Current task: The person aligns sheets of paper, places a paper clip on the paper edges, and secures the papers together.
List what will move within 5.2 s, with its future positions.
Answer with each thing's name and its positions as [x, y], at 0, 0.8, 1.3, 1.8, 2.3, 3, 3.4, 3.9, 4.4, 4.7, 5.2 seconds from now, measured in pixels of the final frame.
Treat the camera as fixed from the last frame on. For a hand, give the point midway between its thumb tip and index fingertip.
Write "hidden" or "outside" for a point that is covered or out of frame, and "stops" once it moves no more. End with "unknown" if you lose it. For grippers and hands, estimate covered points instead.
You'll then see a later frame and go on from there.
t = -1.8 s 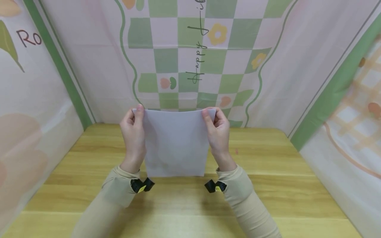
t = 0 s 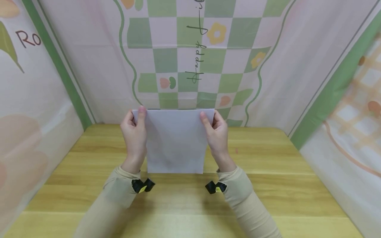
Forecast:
left hand: [150, 114] [148, 110] [145, 110] stops
right hand: [210, 114] [211, 112] [211, 112] [216, 116] [217, 123] [218, 129] [216, 132] [217, 135] [219, 138] [220, 138] [222, 141]

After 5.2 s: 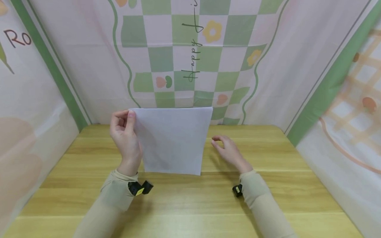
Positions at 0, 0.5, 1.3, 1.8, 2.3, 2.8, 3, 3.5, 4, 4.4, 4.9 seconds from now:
right hand: [220, 140] [225, 140] [233, 140] [236, 143] [238, 145] [241, 146] stops

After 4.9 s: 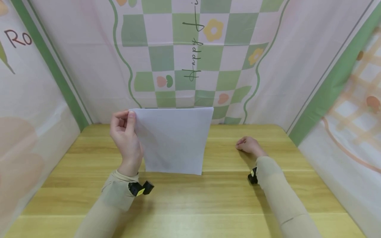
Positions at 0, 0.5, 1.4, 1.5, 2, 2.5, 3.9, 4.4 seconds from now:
small pink paper clip: hidden hidden hidden hidden [239, 148] [240, 147] [240, 141] [238, 138]
right hand: [245, 146] [245, 145] [246, 144] [247, 144] [247, 144] [247, 143] [247, 136] [246, 132]

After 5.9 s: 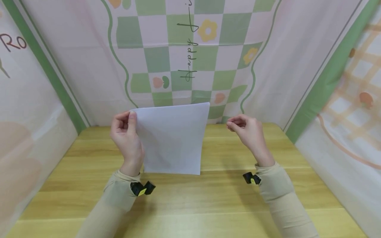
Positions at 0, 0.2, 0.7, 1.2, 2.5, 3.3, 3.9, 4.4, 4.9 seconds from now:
small pink paper clip: [228, 128] [226, 127] [223, 125] [218, 120] [202, 108] [193, 102] [186, 100] [181, 101] [176, 102]
left hand: [140, 112] [141, 112] [141, 112] [142, 111] [147, 111] [150, 112] [151, 112] stops
right hand: [236, 122] [234, 122] [231, 119] [226, 115] [210, 103] [202, 97] [196, 95] [190, 95] [186, 96]

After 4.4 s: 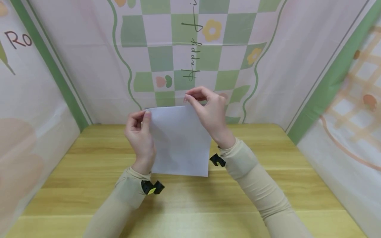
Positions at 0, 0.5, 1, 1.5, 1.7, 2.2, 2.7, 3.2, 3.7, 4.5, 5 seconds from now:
small pink paper clip: [185, 100] [180, 101] [176, 102] [173, 103] [171, 104] [169, 104] [167, 105] stops
left hand: [156, 111] [157, 112] [158, 112] [158, 112] [159, 112] [159, 112] [160, 112] [162, 112] stops
right hand: [194, 95] [190, 96] [185, 97] [181, 98] [180, 98] [178, 100] [176, 100] stops

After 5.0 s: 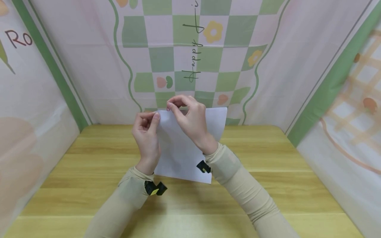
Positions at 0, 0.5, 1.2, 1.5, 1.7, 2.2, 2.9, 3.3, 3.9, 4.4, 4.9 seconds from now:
stack of white paper sheets: [186, 144] [186, 145] [186, 148] [186, 149] [186, 150] stops
right hand: [176, 103] [177, 104] [178, 105] [178, 105] [178, 106] [178, 107] [179, 109] stops

